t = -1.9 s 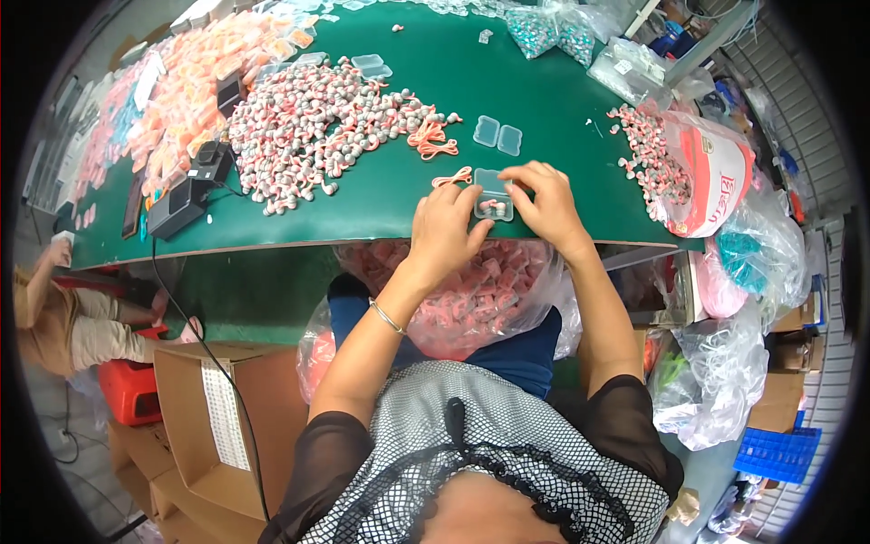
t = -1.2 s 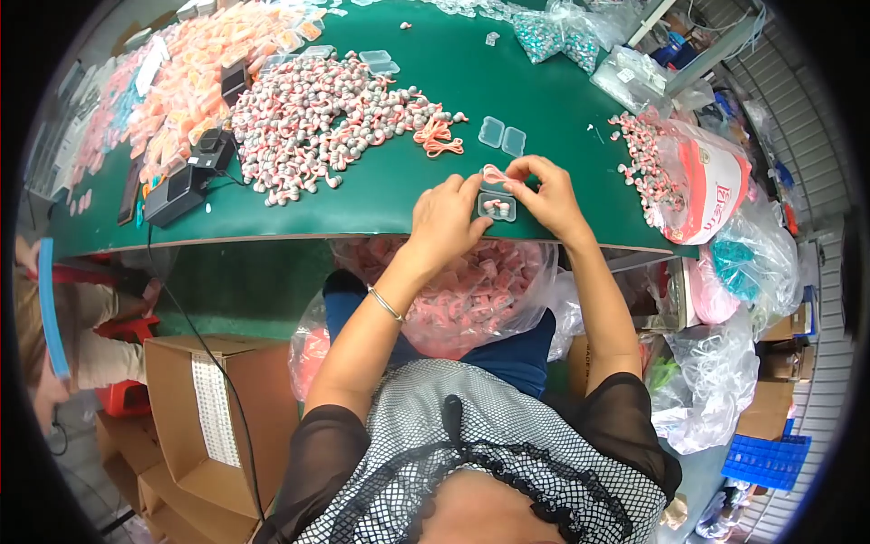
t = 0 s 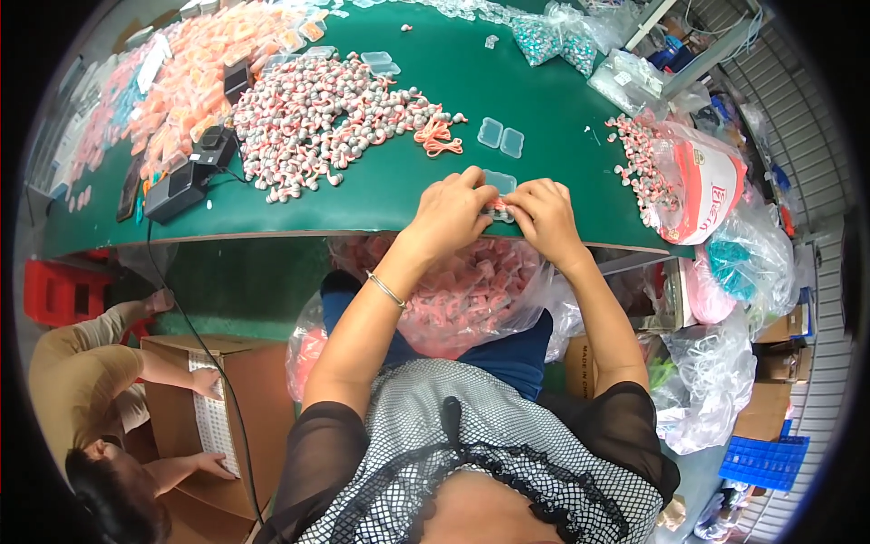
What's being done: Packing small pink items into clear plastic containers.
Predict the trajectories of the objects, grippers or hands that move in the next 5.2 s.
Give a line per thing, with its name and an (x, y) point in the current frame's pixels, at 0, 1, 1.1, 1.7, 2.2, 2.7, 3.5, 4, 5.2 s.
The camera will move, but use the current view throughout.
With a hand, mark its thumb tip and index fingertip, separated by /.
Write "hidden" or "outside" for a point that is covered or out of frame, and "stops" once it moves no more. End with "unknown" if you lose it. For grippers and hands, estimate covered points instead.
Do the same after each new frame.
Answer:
clear plastic hinged case: (499, 194) (501, 199) (497, 202) (492, 206) (491, 209) (491, 210) (490, 235) (482, 271) hidden
clear plastic hinged case: (500, 137) (500, 137) (500, 137) (500, 137) (500, 137) (500, 137) (500, 137) (495, 134) (486, 202)
left hand: (484, 220)/(494, 196) (486, 221)/(491, 191) (486, 221)/(485, 182) (480, 206)/(473, 198) (485, 240)/(478, 209) (477, 243)/(478, 214) (478, 240)/(478, 217) (473, 278)/(472, 263) (378, 193)/(385, 183)
right hand: (513, 208)/(509, 202) (508, 189)/(509, 174) (511, 191)/(512, 180) (507, 217)/(511, 209) (508, 220)/(509, 211) (507, 223)/(505, 213) (494, 243)/(493, 220) (499, 142)/(495, 103) (533, 193)/(536, 185)

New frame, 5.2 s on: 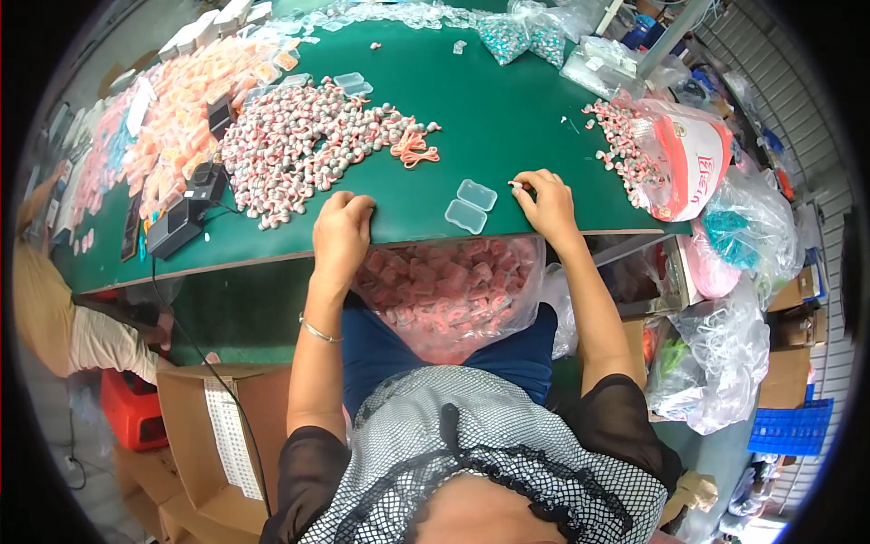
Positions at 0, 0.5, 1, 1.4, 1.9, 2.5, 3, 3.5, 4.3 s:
coiled pink cord: hidden hidden (419, 156) (419, 156) (431, 161) (449, 205) (452, 207) stops
pink and grey earplug: (515, 185) (475, 217) (459, 218) (466, 218) (470, 213) hidden hidden hidden hidden
left hand: (363, 210)/(368, 199) (455, 211)/(460, 204) (450, 229)/(452, 195) (454, 232)/(445, 202) (458, 235)/(448, 204) (460, 233)/(446, 206) (460, 233)/(448, 203) (461, 231)/(450, 200) (457, 220)/(441, 202)
right hand: (516, 190)/(518, 181) (475, 222)/(480, 215) (467, 220)/(470, 218) (471, 184)/(468, 177) (449, 168)/(448, 161) (472, 207)/(471, 202) (472, 207)/(474, 202) (476, 194)/(476, 192) (479, 214)/(482, 205)

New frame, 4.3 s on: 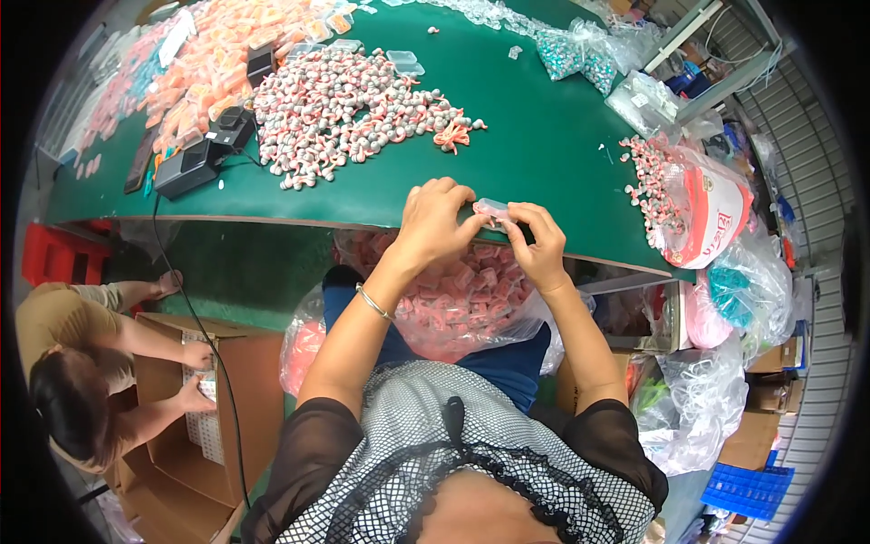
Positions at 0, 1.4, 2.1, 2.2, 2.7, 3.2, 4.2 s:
clear plastic hinged case: (492, 214) (496, 228) (485, 280) (483, 291) hidden hidden hidden
clear plastic hinged case: (405, 63) (405, 63) (405, 63) (410, 66) (489, 99) (496, 183) (496, 183)
left hand: (485, 222)/(472, 200) (484, 240)/(486, 213) (482, 286)/(478, 273) (474, 296)/(471, 288) (481, 255)/(483, 246) (438, 123)/(439, 120) (429, 188)/(429, 178)
right hand: (508, 220)/(513, 213) (497, 241)/(502, 224) (439, 90)/(431, 81) (431, 86)/(425, 78) (510, 120)/(513, 116) (531, 202)/(532, 196) (613, 188)/(613, 184)

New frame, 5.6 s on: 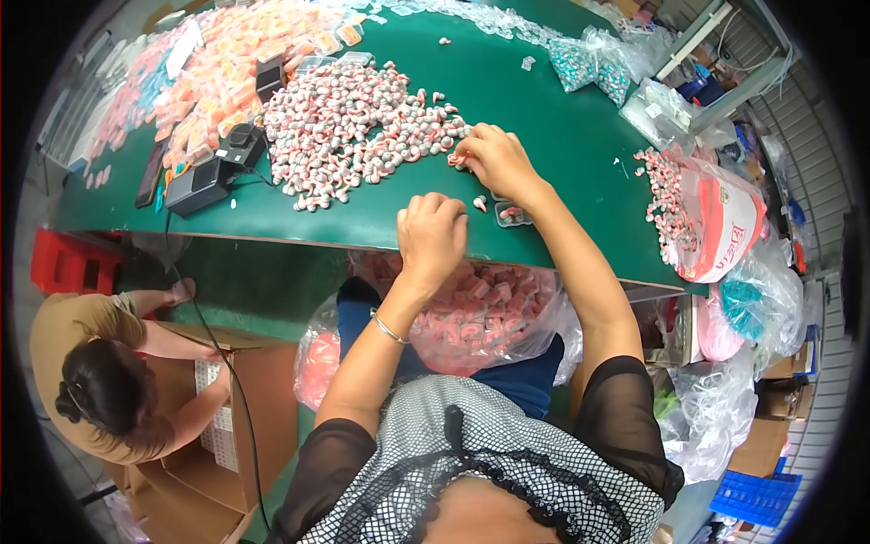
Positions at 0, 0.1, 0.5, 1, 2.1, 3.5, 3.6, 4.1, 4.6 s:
clear plastic hinged case: (511, 211) (511, 211) (511, 201) (510, 210) (510, 206) (511, 220) (509, 220) (505, 225) (509, 247)
coiled pink cord: (459, 160) (465, 156) (521, 170) (538, 187) (505, 217) hidden hidden hidden hidden
left hand: (460, 218)/(459, 210) (461, 218)/(460, 209) (506, 223)/(498, 190) (503, 238)/(499, 202) (503, 236)/(503, 206) (496, 223)/(492, 216) (495, 222)/(491, 216) (493, 248)/(493, 225) (490, 257)/(497, 232)
right hand: (468, 157)/(457, 149) (473, 151)/(464, 144) (519, 158)/(516, 156) (536, 197)/(539, 188) (528, 221)/(516, 210) (522, 226)/(529, 215) (523, 225)/(527, 216) (518, 236)/(522, 226) (514, 257)/(519, 242)

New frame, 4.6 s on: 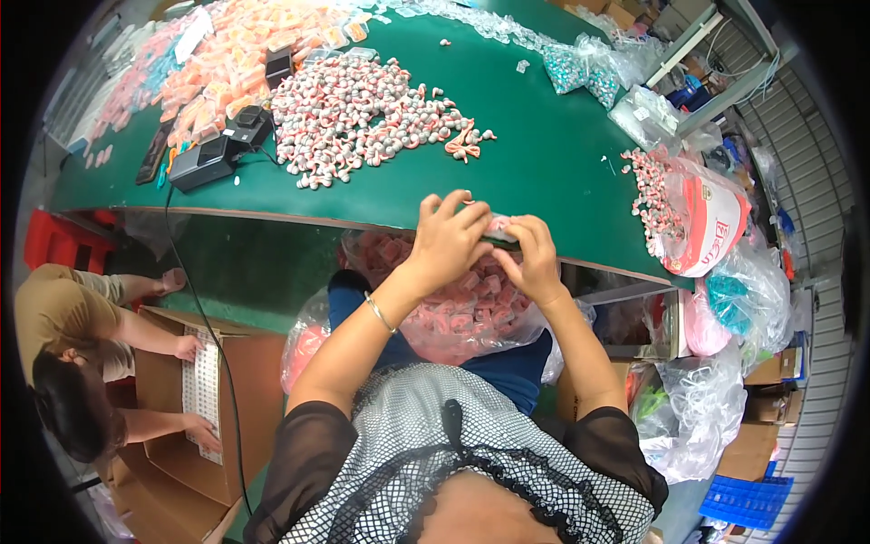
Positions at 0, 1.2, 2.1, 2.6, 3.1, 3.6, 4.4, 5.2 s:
clear plastic hinged case: (362, 54) (362, 54) (401, 31) (515, 121) (516, 123) (529, 148) (543, 185) (543, 185)
clear plastic hinged case: (321, 56) (321, 56) (321, 56) (323, 59) (326, 62) (464, 109) (509, 191) (509, 191)
pink and grey earplug: hidden (465, 194) (465, 194) (465, 194) (465, 194) (465, 194) hidden (451, 208)
left hand: (481, 240)/(489, 216) (480, 293)/(486, 280) (329, 60)/(333, 52) (325, 56)/(322, 54) (320, 52)/(308, 52) (444, 129)/(462, 119) (446, 207)/(444, 201) (440, 206)/(441, 198)
right hand: (504, 242)/(510, 226) (455, 120)/(451, 114) (417, 32)/(414, 28) (533, 144)/(535, 136) (527, 149)/(529, 139) (540, 171)/(538, 161) (582, 216)/(583, 211) (602, 216)/(603, 208)

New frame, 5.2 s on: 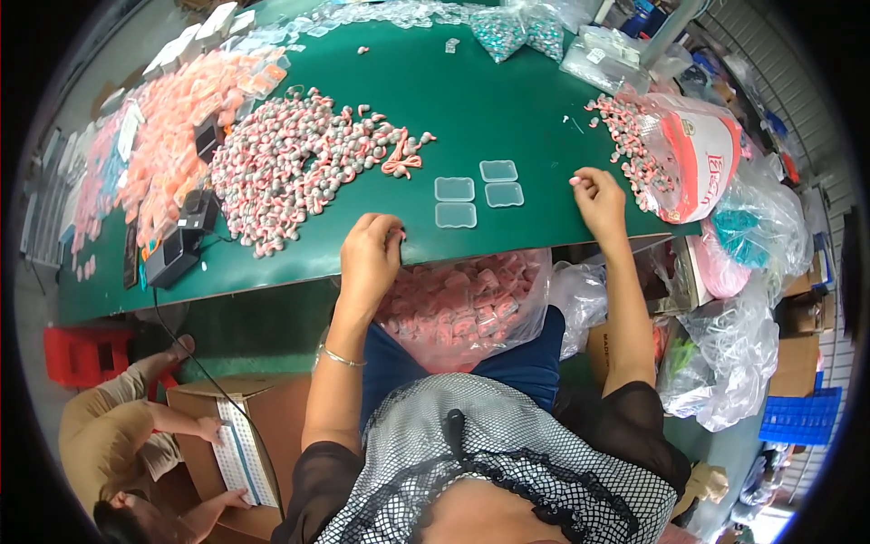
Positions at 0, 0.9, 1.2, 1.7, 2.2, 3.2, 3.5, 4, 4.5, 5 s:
clear plastic hinged case: (455, 203) (439, 202) (447, 213) (440, 210) (440, 208) (439, 210) (440, 209) (440, 209) (445, 214) (440, 223)
coiled pink cord: (401, 165) (401, 165) (400, 166) (426, 165) (442, 219) (444, 216) (440, 219) (443, 216) (443, 216) (439, 224)
pink and grey earplug: (402, 235) (444, 221) (449, 226) (444, 226) hidden hidden hidden hidden hidden hidden
pink and grey earplug: (576, 181) (464, 211) (466, 215) (466, 216) (466, 217) (466, 217) hidden hidden hidden hidden
left hand: (397, 232)/(396, 223) (449, 226)/(437, 197) (454, 237)/(441, 203) (453, 238)/(441, 207) (451, 239)/(438, 207) (451, 238)/(440, 206) (452, 238)/(440, 206) (452, 239)/(440, 207) (452, 235)/(434, 199) (445, 232)/(431, 216)
right hand: (578, 184)/(578, 175) (465, 212)/(468, 207) (424, 164)/(419, 158) (444, 168)/(446, 161) (466, 211)/(458, 202) (495, 218)/(471, 193) (487, 231)/(464, 206) (472, 181)/(455, 164) (470, 194)/(467, 182) (469, 212)/(466, 200)

